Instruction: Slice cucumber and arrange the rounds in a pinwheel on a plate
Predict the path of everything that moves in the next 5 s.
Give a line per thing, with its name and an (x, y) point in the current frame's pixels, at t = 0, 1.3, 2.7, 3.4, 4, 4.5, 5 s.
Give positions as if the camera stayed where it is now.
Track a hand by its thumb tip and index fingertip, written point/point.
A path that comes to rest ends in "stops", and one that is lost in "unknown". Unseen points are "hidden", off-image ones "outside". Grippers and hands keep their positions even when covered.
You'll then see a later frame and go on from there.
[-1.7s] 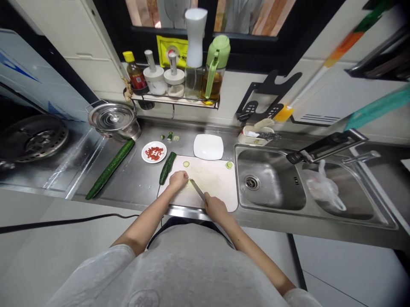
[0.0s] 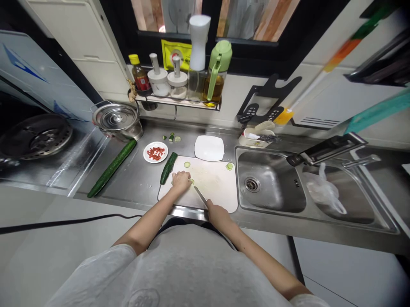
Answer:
black-handled kitchen knife: (204, 200) (214, 195) (213, 195) (213, 196) (205, 197) stops
thin cucumber slice: (187, 165) (187, 165) (190, 172) (194, 184) stops
thin cucumber slice: (192, 181) (176, 182) hidden (174, 183) stops
left hand: (189, 180)/(189, 179) (172, 181)/(173, 182) (187, 171)/(189, 170) (189, 183)/(191, 183) (190, 182)/(190, 180) stops
right hand: (212, 211)/(208, 206) (219, 200)/(217, 199) (217, 201)/(216, 199) (217, 201)/(216, 199) (213, 205)/(209, 201) (212, 204)/(207, 200) (211, 205)/(206, 199)

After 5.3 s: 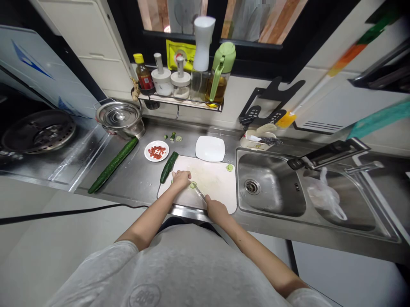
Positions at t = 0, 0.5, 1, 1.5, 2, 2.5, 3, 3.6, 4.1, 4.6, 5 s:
black-handled kitchen knife: (203, 197) (205, 200) (219, 197) (217, 196) (228, 195) (233, 187) stops
square white plate: (210, 148) (210, 148) (210, 148) (210, 148) (210, 148) (210, 148) (210, 148) (213, 149) (206, 168) (203, 181) (202, 182)
thin cucumber slice: (193, 184) (193, 184) (195, 184) (179, 179) (177, 181) hidden hidden hidden hidden hidden (177, 181)
left hand: (190, 182)/(190, 179) (190, 182)/(190, 179) (192, 184)/(193, 183) (176, 179)/(177, 177) (173, 179)/(175, 177) (186, 169)/(187, 166) (194, 154)/(190, 146) (196, 154)/(198, 153) (188, 172)/(188, 172) (188, 186)/(187, 185) (186, 187)/(187, 185)
right hand: (211, 206)/(206, 200) (215, 211)/(210, 204) (221, 205)/(222, 201) (220, 203)/(220, 200) (226, 194)/(226, 192) (233, 190)/(234, 186) (231, 172)/(233, 166) (228, 153)/(227, 149) (226, 170)/(222, 165) (222, 184)/(219, 178) (221, 184)/(219, 178)

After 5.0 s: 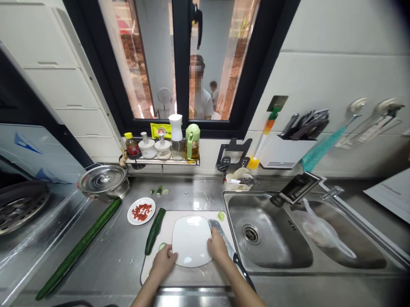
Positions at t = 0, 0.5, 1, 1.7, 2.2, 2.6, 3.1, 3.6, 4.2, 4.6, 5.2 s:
thin cucumber slice: (163, 246) (164, 247) (164, 247) (171, 244) (187, 247) (186, 243) (186, 240) (191, 229) (190, 221) stops
left hand: (175, 253)/(175, 250) (160, 245)/(161, 238) (162, 244)/(164, 246) (170, 239)/(171, 239) (189, 247)/(185, 244) (186, 243)/(184, 237) (187, 241)/(184, 232) (193, 229)/(190, 223) (187, 222)/(190, 216) stops
right hand: (213, 240)/(210, 231) (214, 238)/(213, 230) (213, 240)/(210, 234) (198, 242)/(195, 237) (191, 251)/(190, 254) (191, 248)/(190, 252) (190, 245)/(190, 248) (195, 232)/(194, 235) (194, 223)/(194, 224) stops

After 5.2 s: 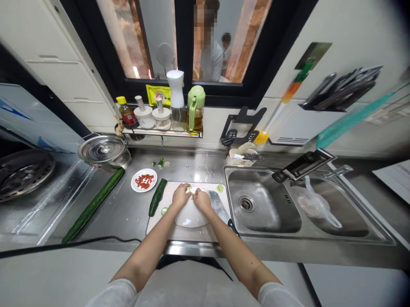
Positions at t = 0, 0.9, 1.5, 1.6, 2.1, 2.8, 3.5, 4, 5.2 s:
thin cucumber slice: (164, 211) (165, 212) (165, 212) (165, 211) (165, 211) (178, 206) (182, 206) (185, 208) (191, 194)
left hand: (190, 192)/(190, 186) (164, 212)/(164, 208) (165, 215)/(164, 210) (166, 214)/(162, 211) (164, 213)/(163, 212) (175, 203)/(174, 200) (182, 202)/(179, 193) (184, 202)/(181, 192) (188, 195)/(189, 191)
right hand: (195, 194)/(196, 194) (212, 214)/(212, 217) (213, 214)/(212, 217) (212, 215)/(211, 218) (207, 215)/(205, 218) (181, 205)/(181, 207) (184, 205)/(186, 209) (184, 204)/(185, 208) (195, 191)/(194, 192)

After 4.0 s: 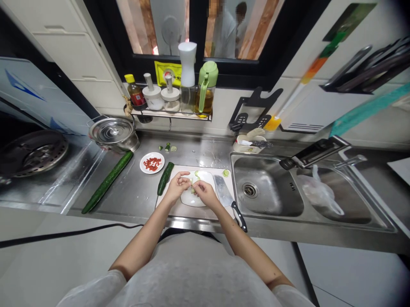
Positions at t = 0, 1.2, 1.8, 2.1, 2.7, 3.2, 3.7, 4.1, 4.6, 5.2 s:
thin cucumber slice: (193, 188) (198, 177) stops
left hand: (193, 182)/(190, 174) (195, 178)/(196, 175) (195, 178)/(196, 176) (195, 178)/(195, 176) (196, 175)/(196, 176) (196, 175)/(196, 176) (186, 175)/(186, 175) (173, 192)/(172, 189) (173, 192)/(173, 191) (172, 193)/(173, 194)
right hand: (193, 184)/(193, 188) (202, 175)/(200, 175) (201, 174)/(200, 174) (201, 174)/(200, 173) (203, 175)/(205, 174) (200, 180)/(201, 179) (218, 175)/(218, 178) (233, 190)/(231, 193) (226, 194)/(225, 197) (218, 198)/(216, 200)

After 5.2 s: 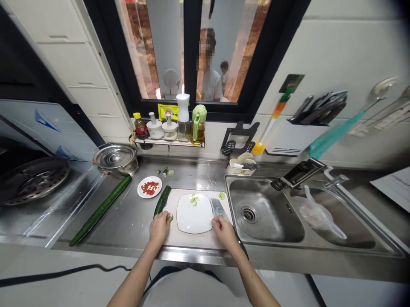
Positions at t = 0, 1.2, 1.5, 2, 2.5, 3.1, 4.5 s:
thin cucumber slice: (170, 217) (192, 218) (193, 216) (197, 218) (204, 216) (205, 209) (205, 216)
left hand: (168, 218)/(168, 219) (191, 213)/(191, 217) (193, 215)/(190, 213) (198, 219)/(194, 214) (203, 217)/(202, 213) (201, 210)/(203, 206) (202, 211)/(203, 209)
right hand: (213, 221)/(212, 224) (195, 216)/(195, 219) (194, 218)/(195, 221) (199, 219)/(201, 226) (208, 217)/(208, 220) (207, 211)/(209, 211) (212, 216)/(210, 213)

